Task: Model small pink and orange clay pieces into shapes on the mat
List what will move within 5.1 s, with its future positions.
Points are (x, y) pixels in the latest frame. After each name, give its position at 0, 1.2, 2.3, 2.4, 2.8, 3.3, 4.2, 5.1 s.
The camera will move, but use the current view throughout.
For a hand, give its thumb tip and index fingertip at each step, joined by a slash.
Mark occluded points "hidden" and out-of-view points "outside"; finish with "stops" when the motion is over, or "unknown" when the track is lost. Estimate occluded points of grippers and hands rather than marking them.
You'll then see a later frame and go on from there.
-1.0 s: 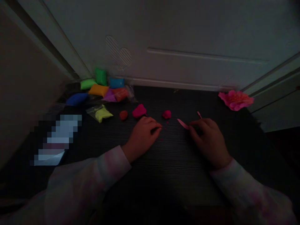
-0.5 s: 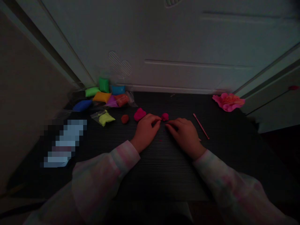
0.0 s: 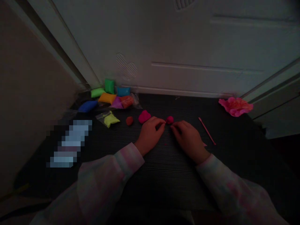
small pink clay figure: (170, 119) (170, 119) (160, 137) (162, 139) (165, 142) (165, 142) (167, 141) (169, 143)
left hand: (164, 125)/(166, 125) (170, 126)/(169, 112) (163, 138)/(163, 131) (165, 141)/(165, 133) (167, 146)/(169, 137) (168, 147)/(171, 136) (170, 153)/(172, 133) (172, 155)/(174, 134)
right hand: (173, 128)/(172, 128) (186, 121)/(186, 121) (183, 122)/(183, 134) (183, 124)/(184, 135) (189, 122)/(184, 132) (195, 122)/(190, 135) (180, 135)/(179, 129) (178, 141)/(177, 137)

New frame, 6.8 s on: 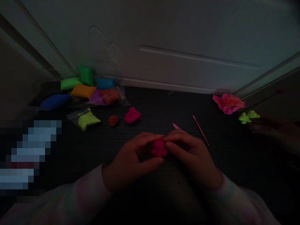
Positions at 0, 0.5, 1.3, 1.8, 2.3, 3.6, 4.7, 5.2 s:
small pink clay figure: (159, 148) (154, 137) (154, 137) (153, 133) (149, 131) (149, 129) (151, 136) (152, 137)
left hand: (163, 161)/(166, 138) (158, 147)/(156, 127) (158, 147)/(156, 127) (156, 143)/(156, 125) (153, 141)/(153, 123) (152, 134)/(152, 122) (155, 145)/(156, 127) (156, 147)/(158, 128)
right hand: (167, 146)/(164, 143) (205, 153)/(202, 142) (196, 190)/(190, 185) (167, 134)/(164, 132) (163, 126)/(160, 123) (158, 125)/(155, 122) (158, 136)/(155, 133) (159, 137)/(155, 134)

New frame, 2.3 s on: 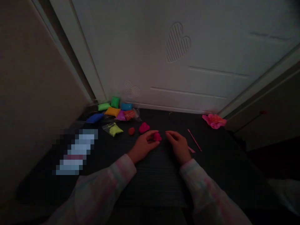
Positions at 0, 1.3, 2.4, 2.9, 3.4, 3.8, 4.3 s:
right hand: (166, 134)/(164, 132) (163, 132)/(161, 132) (163, 139)/(161, 137) (164, 140)/(161, 138) (163, 140)/(162, 137) (163, 139)/(162, 138) (165, 139)/(163, 136)

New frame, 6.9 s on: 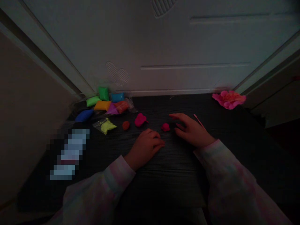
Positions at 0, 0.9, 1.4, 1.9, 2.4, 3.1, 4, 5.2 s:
small pink clay figure: (165, 128) (164, 127) (161, 129) (160, 130) stops
left hand: (164, 146)/(165, 145) (156, 134)/(154, 124) (151, 128)/(152, 125) (151, 129)/(152, 127) (147, 126)/(148, 128) (146, 124)/(146, 126) (151, 128)/(151, 125) (152, 130)/(150, 128)
right hand: (176, 130)/(168, 117) (166, 131)/(163, 123) (164, 133)/(160, 124) (162, 135)/(159, 126) (162, 135)/(159, 125) (162, 135)/(159, 126) (162, 136)/(158, 127) (161, 137)/(157, 127)

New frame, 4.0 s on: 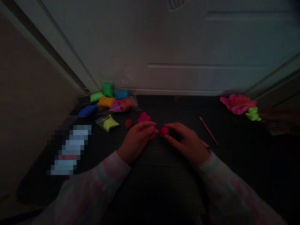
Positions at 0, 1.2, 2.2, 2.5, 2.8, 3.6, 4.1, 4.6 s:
small pink clay figure: (164, 132) (163, 132) (163, 132) (163, 136) (161, 138) (164, 140) stops
left hand: (155, 129)/(156, 125) (156, 130)/(154, 129) (156, 130)/(155, 132) (158, 134)/(157, 131) (159, 138)/(160, 133) (160, 144)/(165, 139) (158, 142)/(164, 137) (159, 142)/(163, 138)
right hand: (166, 137)/(162, 128) (164, 138)/(161, 128) (165, 138)/(161, 128) (163, 140)/(159, 130) (162, 145)/(157, 133) (163, 148)/(159, 134) stops

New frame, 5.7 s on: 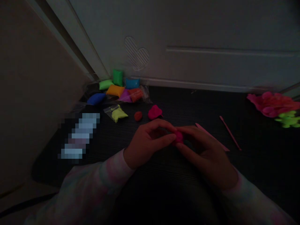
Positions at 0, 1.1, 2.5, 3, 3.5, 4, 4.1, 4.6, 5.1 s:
small pink clay figure: (178, 137) (177, 135) (176, 134) stops
left hand: (176, 138)/(177, 132) (174, 134)/(175, 130) (174, 132)/(173, 130) (172, 130)/(173, 129) (172, 130)/(172, 129) (173, 131)/(172, 129) (174, 132)/(173, 129) (174, 132)/(173, 129) (170, 127)/(169, 126)

